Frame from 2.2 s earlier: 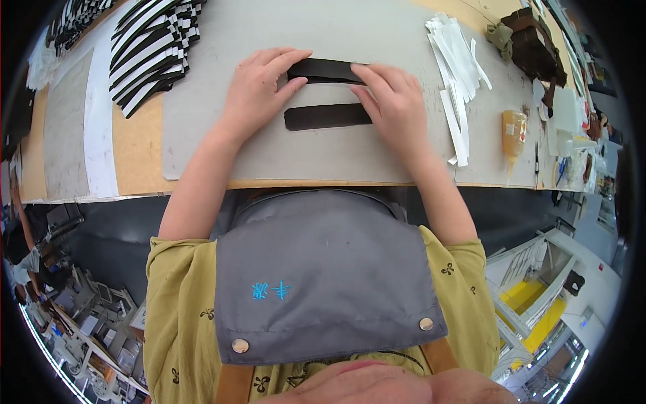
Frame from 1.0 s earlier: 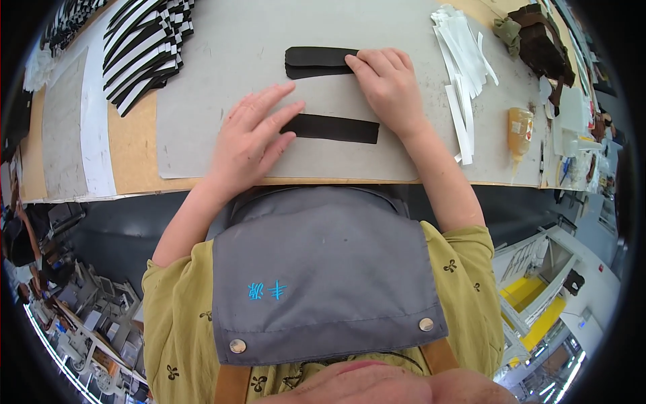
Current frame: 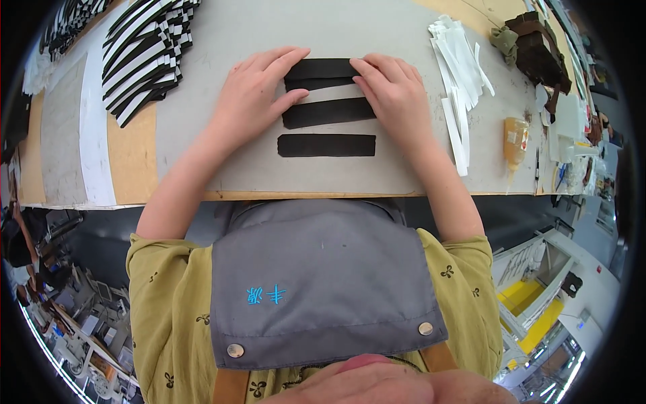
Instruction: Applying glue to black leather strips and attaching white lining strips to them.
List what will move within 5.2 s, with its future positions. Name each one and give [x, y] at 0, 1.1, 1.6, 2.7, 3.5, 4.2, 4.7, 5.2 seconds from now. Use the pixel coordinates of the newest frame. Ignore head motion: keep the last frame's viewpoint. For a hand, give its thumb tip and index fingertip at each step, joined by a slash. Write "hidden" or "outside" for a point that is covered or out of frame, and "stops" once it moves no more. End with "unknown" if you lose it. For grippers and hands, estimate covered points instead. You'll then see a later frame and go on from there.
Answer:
black leather strip: hidden hidden hidden [336, 29] [318, 16] [326, 21] stops
black leather strip: hidden hidden hidden hidden hidden [319, 47] [325, 46] outside
stack of black leather strips: [325, 73] [326, 52] [328, 51] [330, 50] [334, 57] [320, 57] [330, 60] [332, 62]
left hand: [300, 88]/[306, 53] [318, 161]/[335, 115] [302, 151]/[321, 113] [289, 53]/[292, 23] [300, 65]/[303, 56] [287, 43]/[295, 29] [302, 76]/[309, 67] [297, 71]/[305, 42]
right hand: [359, 78]/[358, 62] [367, 68]/[362, 61] [360, 82]/[358, 69] [375, 40]/[384, 42] [347, 18]/[355, 20] [344, 55]/[354, 53] [346, 56]/[350, 53] [353, 0]/outside

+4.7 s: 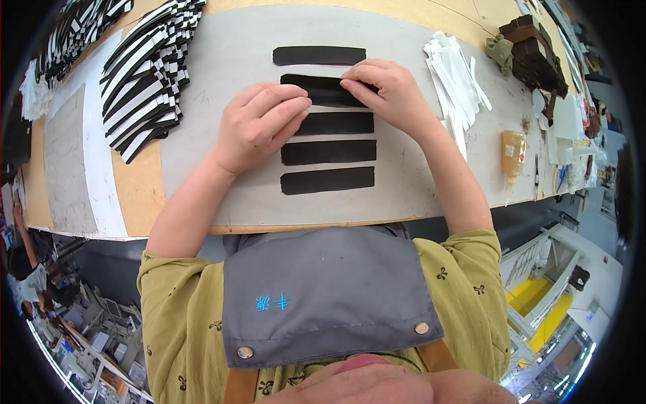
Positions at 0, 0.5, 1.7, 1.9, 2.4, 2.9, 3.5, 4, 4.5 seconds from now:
black leather strip: [320, 56] [320, 56] [320, 56] [320, 56] [320, 56] [320, 56] [320, 56] [338, 55] [332, 85]
black leather strip: [321, 81] [320, 27] [327, 34] [327, 34] [327, 34] [327, 34] [327, 34] [336, 35] [330, 65]
black leather strip: hidden [329, 89] [360, 62] [366, 65] [361, 69] [320, 59] [326, 74] [341, 74] [332, 105]
black leather strip: hidden hidden [333, 88] [331, 86] [330, 87] [307, 111] [326, 134] [370, 12] [385, 39]
left hand: [300, 112]/[307, 104] [295, 104]/[301, 75] [308, 96]/[309, 77] [303, 99]/[303, 79] [304, 100]/[305, 81] [280, 114]/[282, 105] [297, 130]/[306, 120] [328, 74]/[324, 33] [328, 118]/[322, 67]
right hand: [343, 87]/[347, 83] [347, 26]/[346, 22] [392, 73]/[396, 74] [396, 78]/[401, 79] [395, 80]/[399, 81] [344, 64]/[348, 63] [348, 131]/[345, 120] [387, 16]/[383, 12] [336, 120]/[340, 72]

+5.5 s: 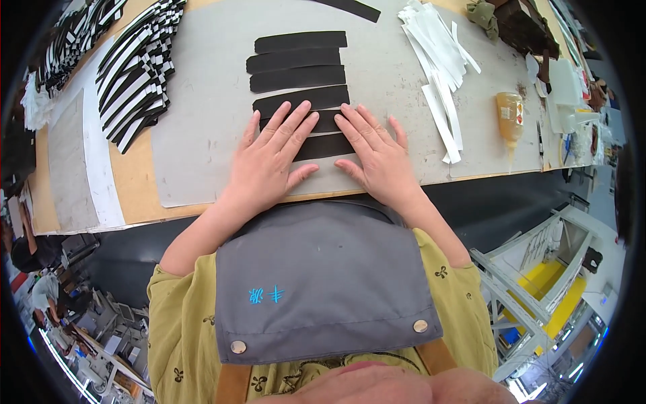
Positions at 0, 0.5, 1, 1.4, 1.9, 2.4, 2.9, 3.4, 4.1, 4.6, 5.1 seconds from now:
black leather strip: [325, 121] [320, 125] [308, 124] stops
amber glue squeeze bottle: [510, 116] [510, 116] [510, 107] [508, 111] [465, 180] [432, 195] [422, 196] [431, 193] [402, 199] [353, 202] [394, 206]
left hand: [312, 165]/[310, 112] [301, 164]/[302, 112] [325, 192]/[334, 143] [314, 194]/[322, 146] [275, 195]/[276, 158] [268, 191]/[273, 169] [267, 191]/[273, 171] [260, 189]/[266, 168] [262, 189]/[271, 171] stops
right hand: [337, 162]/[340, 117] [338, 158]/[340, 120] [506, 108]/[529, 105] [501, 106]/[521, 113] [476, 212]/[455, 140] [418, 215]/[435, 148] [397, 220]/[426, 150] [423, 213]/[431, 151] [382, 224]/[396, 150] [321, 230]/[341, 157] [352, 231]/[386, 163]

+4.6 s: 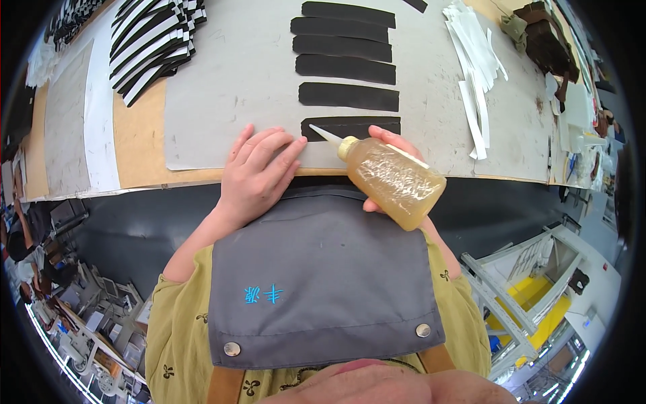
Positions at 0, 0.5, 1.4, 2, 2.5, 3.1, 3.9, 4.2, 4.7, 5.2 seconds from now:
amber glue squeeze bottle: [394, 181] [431, 191] [430, 185] [418, 170] [474, 163] [453, 159] [380, 153] [440, 161] [461, 165] [408, 152]
left hand: [289, 161]/[303, 141] [287, 159]/[301, 139] [286, 160]/[300, 141] [288, 163]/[298, 137] [292, 135]/[294, 96] [277, 126]/[293, 107] [285, 131]/[297, 107] stops
right hand: [350, 210]/[383, 133] [383, 214]/[425, 148] [397, 211]/[425, 139] [399, 206]/[397, 117] [478, 176]/[468, 128] [438, 171]/[453, 121] [330, 186]/[367, 102] [384, 185]/[437, 118] [439, 174]/[458, 127] [372, 175]/[395, 107]

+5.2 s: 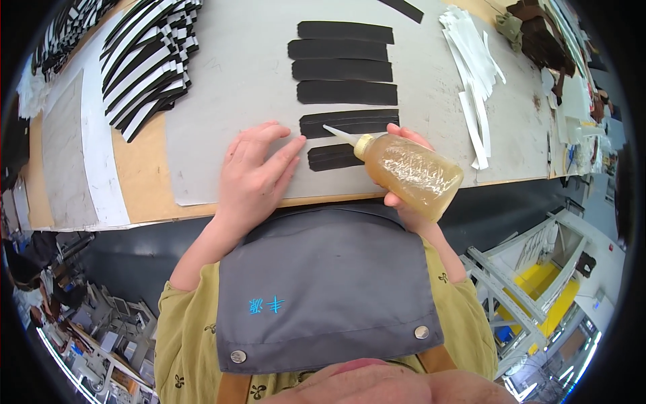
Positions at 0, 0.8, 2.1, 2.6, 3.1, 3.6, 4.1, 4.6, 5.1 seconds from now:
amber glue squeeze bottle: [413, 175] [480, 154] [400, 146] [421, 153] [463, 154] [411, 145] [460, 115] [488, 131] [465, 126]
left hand: [288, 158]/[299, 140] [286, 130]/[294, 97] [286, 133]/[295, 108] [284, 131]/[296, 107] [279, 131]/[293, 111] [285, 132]/[297, 113] [278, 128]/[287, 96] [274, 112]/[289, 84] [275, 112]/[287, 89]
right hand: [380, 202]/[398, 127] [492, 171]/[469, 121] [349, 175]/[389, 100] [365, 183]/[409, 106] [446, 163]/[460, 116] [378, 165]/[400, 101] [459, 129]/[434, 81] [502, 140]/[475, 105] [462, 130]/[458, 97]

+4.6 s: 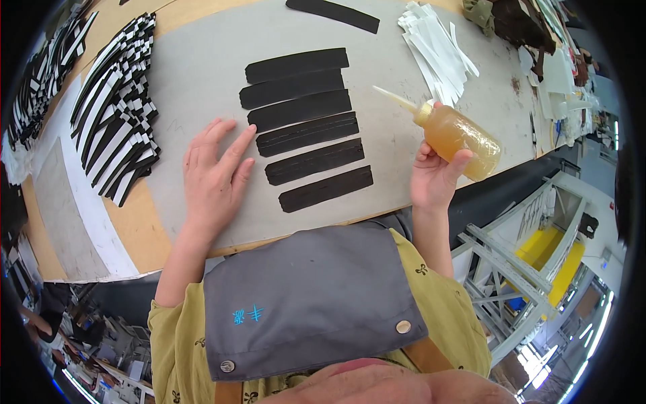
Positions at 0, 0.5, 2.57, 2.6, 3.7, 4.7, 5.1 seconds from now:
amber glue squeeze bottle: [459, 140] [432, 145] [448, 150] [444, 150] [343, 159] [426, 123] [398, 124]
left hand: [243, 159]/[251, 130] [243, 159]/[250, 135] [241, 159]/[250, 136] [241, 159]/[250, 136] [247, 159]/[256, 137] [239, 137]/[244, 110] [235, 137]/[243, 113]
right hand: [473, 153]/[446, 110] [424, 160]/[425, 108] [447, 161]/[440, 116] [445, 160]/[438, 116] [304, 197]/[325, 112] [409, 129]/[420, 89] [368, 139]/[393, 83]

